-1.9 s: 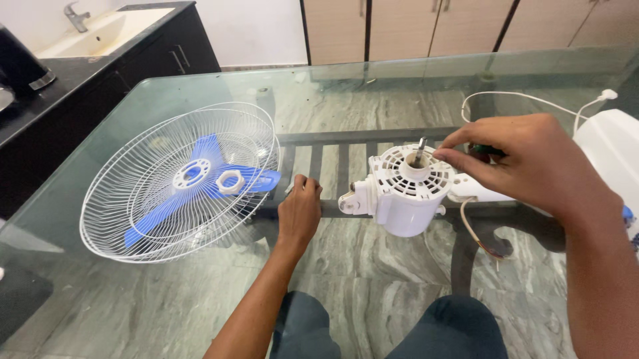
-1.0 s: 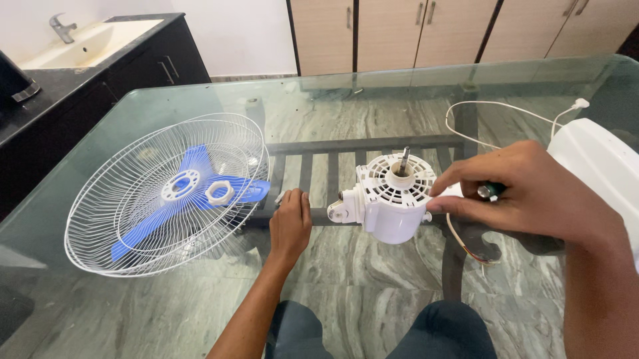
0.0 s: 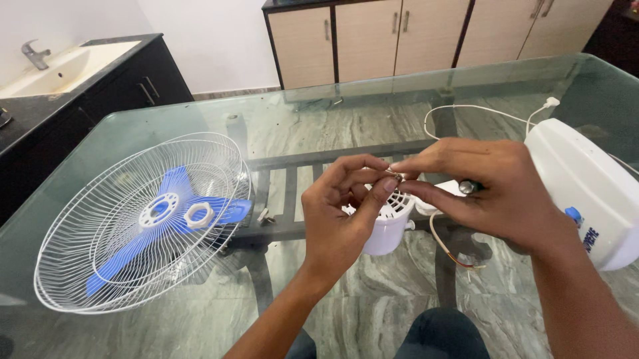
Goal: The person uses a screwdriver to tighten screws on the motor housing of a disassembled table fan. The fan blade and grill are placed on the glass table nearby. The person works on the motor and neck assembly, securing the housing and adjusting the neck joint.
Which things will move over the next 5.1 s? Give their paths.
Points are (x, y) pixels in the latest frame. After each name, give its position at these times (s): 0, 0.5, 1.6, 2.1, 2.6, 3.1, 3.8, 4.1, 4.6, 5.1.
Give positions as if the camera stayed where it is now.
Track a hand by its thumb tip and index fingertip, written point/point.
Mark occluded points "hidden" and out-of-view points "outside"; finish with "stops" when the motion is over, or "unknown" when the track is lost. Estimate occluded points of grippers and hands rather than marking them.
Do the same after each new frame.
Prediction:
green screwdriver: (467, 186) (511, 177) (432, 193) (423, 197) (412, 204) (422, 196) (425, 200) (432, 195) (427, 173) (417, 169)
small metal screw: (397, 177) hidden hidden hidden hidden hidden hidden (401, 200) stops
left hand: (390, 182)/(386, 166) (401, 181)/(390, 142) (367, 235)/(390, 170) (366, 235)/(388, 170) (364, 236)/(388, 170) (364, 235)/(388, 170) (365, 234)/(389, 170) (366, 235)/(389, 170) (373, 242)/(389, 171) (380, 227)/(384, 184)
right hand: (407, 190)/(400, 168) (445, 174)/(435, 158) (408, 213)/(398, 205) (402, 214)/(408, 209) (400, 211)/(407, 208) (406, 210)/(406, 204) (408, 212)/(407, 205) (412, 207)/(411, 198) (407, 174)/(404, 155) (415, 166)/(407, 149)

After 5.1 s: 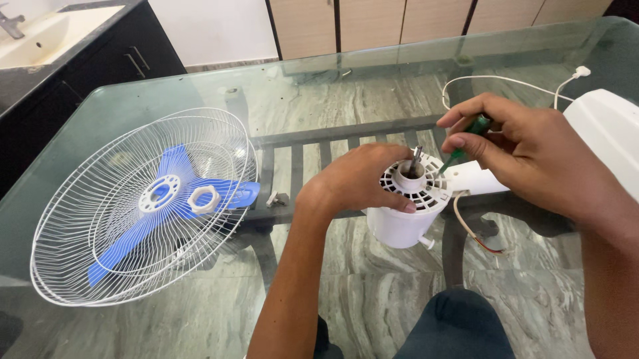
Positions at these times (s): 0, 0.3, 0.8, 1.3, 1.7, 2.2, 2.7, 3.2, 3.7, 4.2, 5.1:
green screwdriver: (462, 146) (457, 150) (464, 155) (459, 158) (459, 158) (455, 156) (451, 148) (444, 155) (453, 151) (447, 152) (460, 156)
left hand: (411, 212)/(413, 162) (410, 213)/(413, 159) (410, 212)/(414, 157) (412, 213)/(416, 157) (411, 212)/(415, 157) (444, 197)/(439, 138) (456, 166)/(448, 131) (454, 175)/(449, 155) (459, 172)/(450, 153) (449, 164)/(453, 147) (465, 177)/(452, 154)
right hand: (460, 142)/(450, 121) (456, 149)/(441, 125) (468, 148)/(449, 137) (459, 148)/(443, 139) (462, 152)/(450, 147) (449, 145)/(441, 133) (432, 151)/(433, 126) (450, 138)/(449, 117) (442, 144)/(474, 136) (462, 139)/(455, 116) (446, 146)/(458, 123)

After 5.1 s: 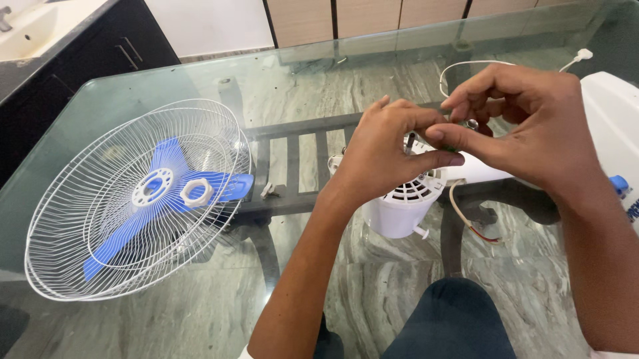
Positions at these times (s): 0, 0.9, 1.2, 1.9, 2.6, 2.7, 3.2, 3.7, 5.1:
green screwdriver: (454, 143) (449, 138) (449, 135) (437, 148) (453, 132) (455, 133) (437, 137) stops
left hand: (459, 164)/(447, 141) (460, 153)/(445, 125) (452, 152)/(438, 132) (433, 143)/(441, 136) (462, 150)/(445, 133) (458, 148)/(447, 132) (446, 149)/(444, 133) (454, 153)/(444, 129) (461, 146)/(432, 135)
right hand: (440, 132)/(452, 108) (441, 117)/(477, 121) (430, 121)/(473, 124) (443, 124)/(441, 113) (436, 117)/(476, 127) (432, 123)/(459, 117) (449, 122)/(436, 102) (443, 121)/(446, 105) (449, 121)/(437, 108)

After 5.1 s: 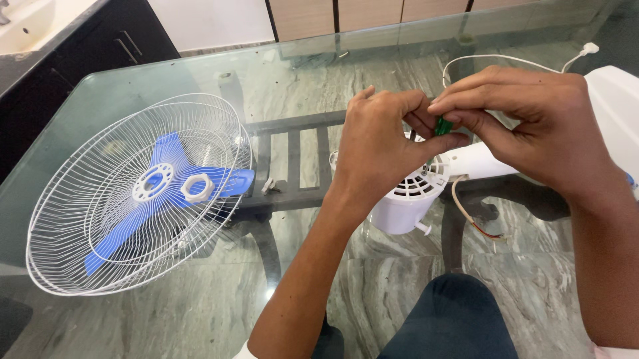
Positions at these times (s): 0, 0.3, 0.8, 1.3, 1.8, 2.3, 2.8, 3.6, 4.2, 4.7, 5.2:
white fan motor housing: (403, 194) (403, 194) (403, 194) (403, 194) (403, 194) (403, 194) (404, 194) (382, 165) (387, 169) (405, 182) (407, 178)
green screwdriver: (440, 133) (439, 135) (442, 137) (446, 136) (452, 135) (451, 133) (476, 99) (453, 130) (437, 188) (435, 229) (446, 223)
left hand: (462, 142)/(433, 130) (458, 144)/(434, 130) (458, 145)/(441, 128) (456, 147)/(451, 125) (460, 145)/(458, 123) (463, 147)/(458, 125) (426, 154)/(420, 150) (350, 92)/(359, 114) (367, 91)/(372, 111) (422, 116)/(417, 129) (419, 125)/(387, 113)
right hand: (450, 115)/(439, 102) (450, 119)/(438, 107) (448, 115)/(444, 104) (447, 120)/(455, 103) (448, 113)/(463, 102) (451, 139)/(455, 100) (453, 100)/(469, 89) (421, 135)/(428, 124) (412, 201)/(432, 182) (409, 231)/(427, 216) (414, 223)/(421, 216)

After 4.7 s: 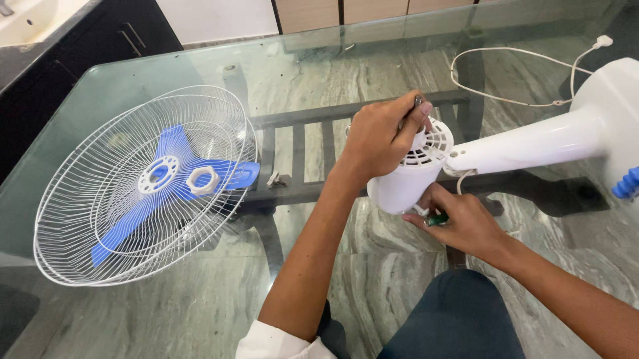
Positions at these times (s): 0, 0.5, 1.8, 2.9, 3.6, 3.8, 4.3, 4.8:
white fan motor housing: (407, 170) (409, 167) (385, 174) (379, 175) (371, 167) stops
green screwdriver: (436, 219) (447, 212) (496, 164) (486, 164) (495, 165) (497, 166) (496, 180) (490, 176)
white fan base with neck and blue buttons: (594, 130) (594, 130) (632, 141) (618, 142) (623, 137) (615, 135) (592, 129) (622, 143)
left hand: (424, 104)/(419, 119) (421, 114)/(389, 103) (404, 133)/(420, 136) (466, 148)/(455, 136) (427, 168)/(431, 157) (427, 169)/(435, 157) (429, 167)/(434, 155) (429, 165)/(436, 151)
right hand: (410, 221)/(428, 207) (415, 213)/(423, 206) (483, 181)/(477, 153) (484, 188)/(481, 141) (491, 172)/(487, 134) (489, 176)/(484, 136) (496, 194)/(471, 163) (483, 206)/(463, 174)

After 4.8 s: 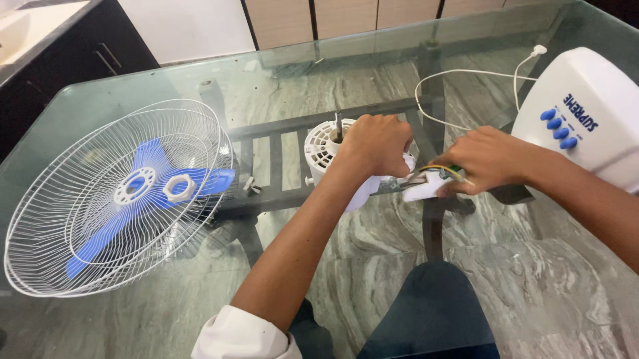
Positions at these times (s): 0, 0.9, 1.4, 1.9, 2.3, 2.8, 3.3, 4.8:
green screwdriver: (449, 172) (456, 143) (449, 137) (445, 139) (406, 233) (413, 197) (416, 198) (453, 193)
white fan base with neck and blue buttons: (554, 135) (547, 134) (545, 133) (542, 131) (540, 137) (538, 137) (541, 136) (549, 135)
left hand: (394, 164)/(400, 151) (398, 165)/(400, 139) (398, 163)/(399, 137) (394, 168)/(389, 148) (397, 165)/(389, 148) (396, 170)/(391, 150) (394, 169)/(389, 149) (404, 175)/(390, 151)
right hand: (444, 199)/(427, 171) (441, 174)/(438, 149) (432, 170)/(431, 143) (425, 170)/(424, 145) (389, 217)/(416, 223) (395, 194)/(405, 188) (398, 195)/(402, 180) (443, 159)/(429, 174)

